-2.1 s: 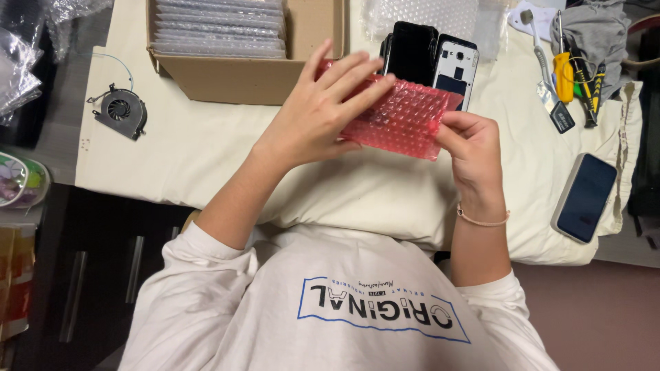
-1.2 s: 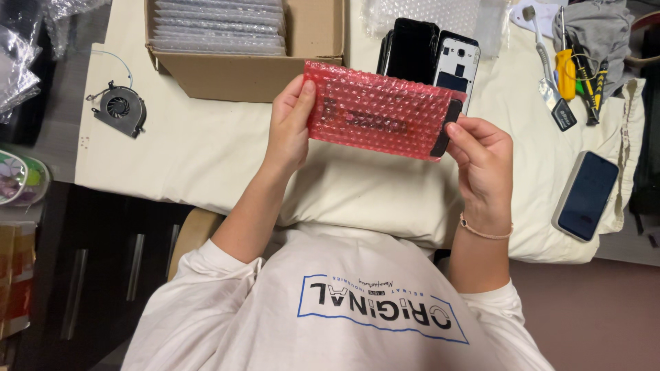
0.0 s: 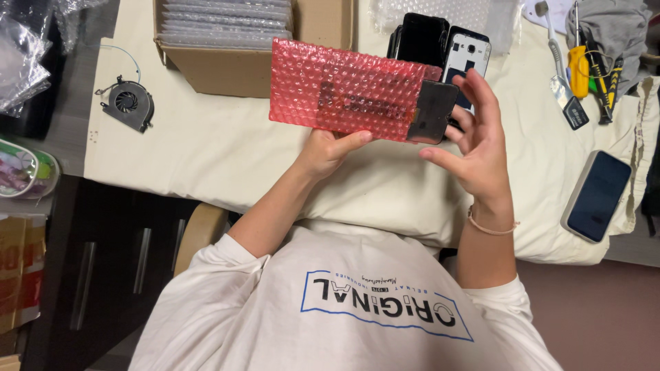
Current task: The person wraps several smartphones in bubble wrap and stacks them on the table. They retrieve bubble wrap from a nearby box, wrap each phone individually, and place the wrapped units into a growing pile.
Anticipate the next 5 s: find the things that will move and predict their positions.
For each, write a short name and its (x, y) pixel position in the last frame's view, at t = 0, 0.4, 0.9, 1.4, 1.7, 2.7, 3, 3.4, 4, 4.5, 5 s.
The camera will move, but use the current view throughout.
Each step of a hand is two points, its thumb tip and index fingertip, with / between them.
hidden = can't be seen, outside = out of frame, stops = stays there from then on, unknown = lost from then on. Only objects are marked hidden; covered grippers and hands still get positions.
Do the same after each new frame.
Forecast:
red bubble wrap pouch: (349, 91) (344, 90) (336, 89) (333, 88) (329, 85) (314, 84) (288, 78) (302, 80) (321, 82) (380, 103) outside
phone screen with black flex cable: (388, 103) (388, 103) (394, 103) (406, 106) (418, 105) (444, 112) (424, 143) (405, 166) (395, 158) (396, 168) (396, 168)
left hand: (368, 134)/(368, 113) (363, 135)/(365, 118) (357, 132)/(357, 111) (353, 131)/(354, 106) (350, 128)/(351, 104) (338, 124)/(335, 97) (322, 113)/(312, 84) (331, 119)/(324, 89) (344, 123)/(339, 95) (386, 156)/(388, 127) outside
right hand: (420, 150)/(470, 74) (414, 144)/(446, 84) (416, 144)/(439, 85) (412, 145)/(438, 81) (415, 146)/(443, 78) (449, 145)/(485, 90) (436, 159)/(460, 137) (406, 181)/(417, 150) (398, 179)/(408, 143) (439, 124)/(438, 126) outside

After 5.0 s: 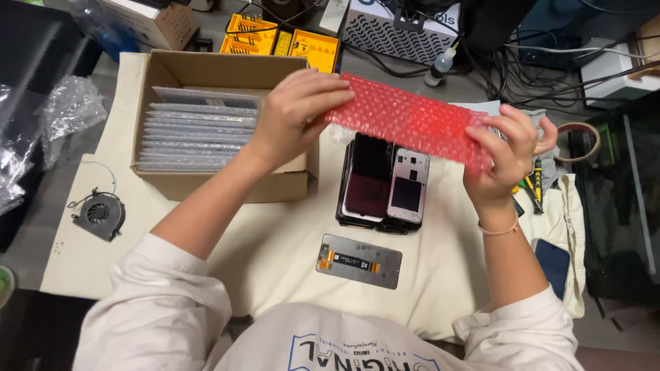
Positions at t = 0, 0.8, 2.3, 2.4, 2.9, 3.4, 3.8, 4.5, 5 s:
red bubble wrap pouch: (410, 121) (387, 111) (373, 122) stops
phone screen with black flex cable: (359, 261) (359, 261) (378, 264) (391, 265) (395, 229) (371, 176) (367, 179) (369, 174) (369, 174)
clear bubble wrap pouch with label: (206, 99) (206, 99) (206, 99) (206, 99) (206, 99) (206, 99) (206, 99) (206, 99) (234, 101)
phone screen with orange flex cable: hidden (216, 99) (216, 99) (216, 99) (216, 99) (216, 99) (216, 99) (216, 99) (234, 102)
left hand: (338, 106)/(351, 96) (337, 97)/(350, 63) (331, 284)/(328, 253) (338, 291)/(329, 255) (351, 280)/(368, 272) (348, 225)/(340, 210) (351, 220)/(342, 205) (319, 210)/(311, 186) (174, 69)/(181, 67)
right hand: (474, 136)/(466, 133) (417, 126)/(429, 113) (406, 299)/(426, 268) (426, 303)/(450, 259) (426, 202)/(428, 189) (394, 145)/(397, 139) (382, 149)/(385, 146) (361, 116)/(361, 114) (257, 95)/(264, 101)

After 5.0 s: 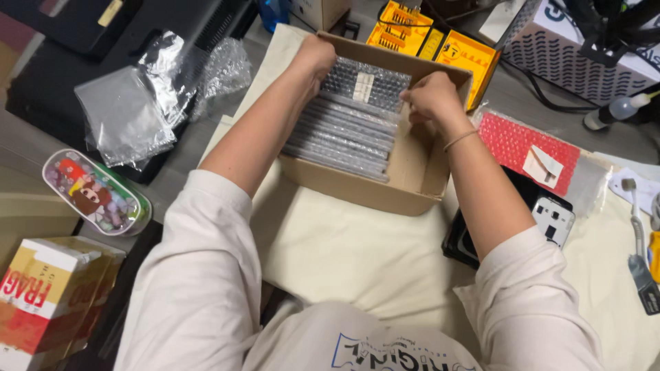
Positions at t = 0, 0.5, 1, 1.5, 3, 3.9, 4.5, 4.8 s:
clear bubble wrap pouch with label: (363, 86) (369, 68) (467, 177) (467, 276) (466, 251) (463, 230) (431, 213) (424, 209)
phone screen with orange flex cable: (363, 87) (369, 70) (467, 185) (469, 283) (463, 257) (493, 256) (475, 246) (480, 248)
left hand: (325, 43)/(329, 40) (329, 59)/(340, 40) (433, 214)/(410, 123) (430, 288)/(477, 264) (427, 233)/(440, 228) (413, 260)/(435, 237) (442, 257)/(446, 244) (436, 253)/(439, 240)
right hand: (402, 90)/(408, 98) (405, 88)/(409, 79) (530, 202)/(549, 197) (530, 306)/(536, 297) (513, 284)/(516, 281) (539, 291)/(539, 281) (527, 290)/(529, 276) (526, 293)/(534, 278)

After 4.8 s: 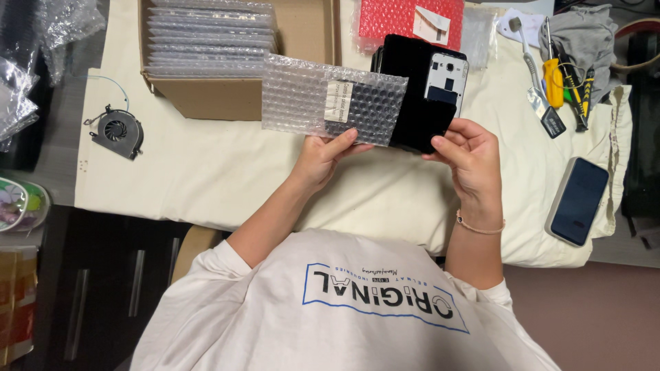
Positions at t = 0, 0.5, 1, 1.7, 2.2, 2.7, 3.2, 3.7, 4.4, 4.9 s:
clear bubble wrap pouch with label: (333, 100) (321, 96) (313, 95) (302, 101) (310, 141) (308, 135) (304, 140) (341, 145) (446, 28) outside
phone screen with orange flex cable: (390, 115) (397, 114) (406, 113) (436, 113) (422, 134) (405, 159) (398, 173) (392, 180) stops
left hand: (353, 137)/(354, 124) (344, 126)/(345, 112) (341, 123)/(343, 109) (329, 134)/(328, 129) (321, 166)/(335, 177) (331, 175)/(324, 150) (328, 179)/(311, 138) (357, 183)/(356, 121) (368, 26)/(369, 12) outside
right hand: (437, 140)/(442, 125) (438, 136)/(445, 119) (449, 133)/(456, 117) (478, 140)/(494, 126) (460, 160)/(475, 156) (445, 176)/(445, 180) (442, 188)/(433, 188) (414, 166)/(409, 164) (551, 34)/(527, 37) outside

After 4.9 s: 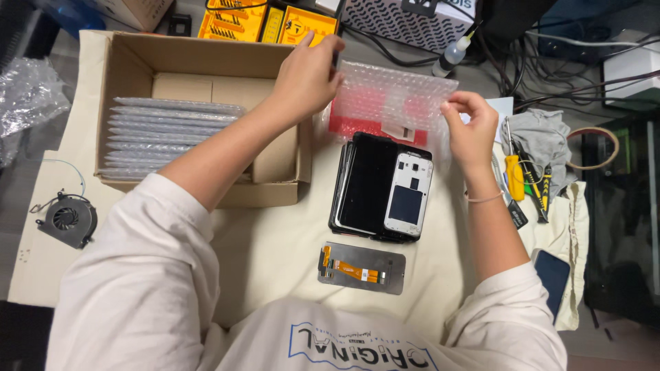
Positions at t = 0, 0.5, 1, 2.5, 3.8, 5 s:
clear bubble wrap pouch with label: (395, 96) (376, 117) stops
phone screen with orange flex cable: (361, 268) (361, 268) (358, 268) (372, 271) (399, 194) (411, 173)
left hand: (335, 76)/(340, 52) (322, 89)/(340, 74) (312, 261)/(312, 251) (313, 294)/(312, 287) (380, 248)/(373, 215) (104, 121)/(116, 114)
right hand: (443, 106)/(445, 101) (438, 120)/(440, 116) (407, 272)/(405, 265) (416, 290)/(425, 282) (408, 158)/(411, 155) (241, 121)/(237, 111)

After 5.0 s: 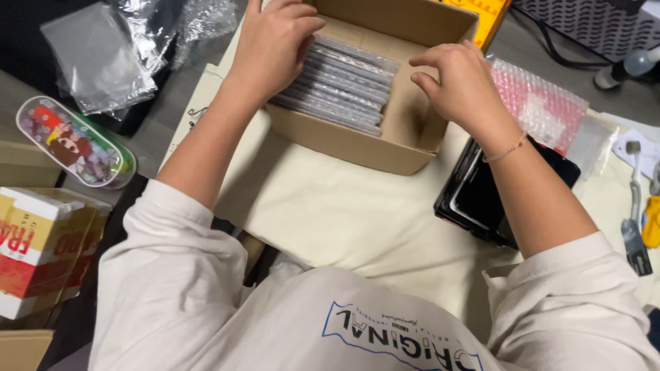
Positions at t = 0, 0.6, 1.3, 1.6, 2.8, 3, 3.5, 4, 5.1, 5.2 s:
clear bubble wrap pouch: (351, 53) (347, 39) (429, 187) (438, 260) (455, 237) (455, 235) (460, 230) (448, 226) (431, 217) (430, 214)
cracked phone with gold trim: hidden (348, 41) (428, 187) (435, 258) (446, 237) (446, 235) (455, 231) (453, 231) (469, 238) (466, 235)
left hand: (299, 45)/(314, 41) (298, 17)/(300, 18) (362, 164)/(365, 158) (386, 238)/(393, 239) (407, 218)/(411, 203) (403, 215)/(408, 202) (414, 242)/(415, 198) (424, 248)/(429, 221) (411, 238)/(417, 209) (411, 238)/(414, 209)
right hand: (416, 77)/(413, 65) (403, 48)/(404, 53) (505, 205)/(503, 203) (490, 284)/(487, 281) (493, 262)/(497, 254) (495, 260)/(500, 253) (505, 260)/(508, 255) (502, 259)/(504, 254) (502, 258)/(517, 249) (497, 258)/(511, 246)

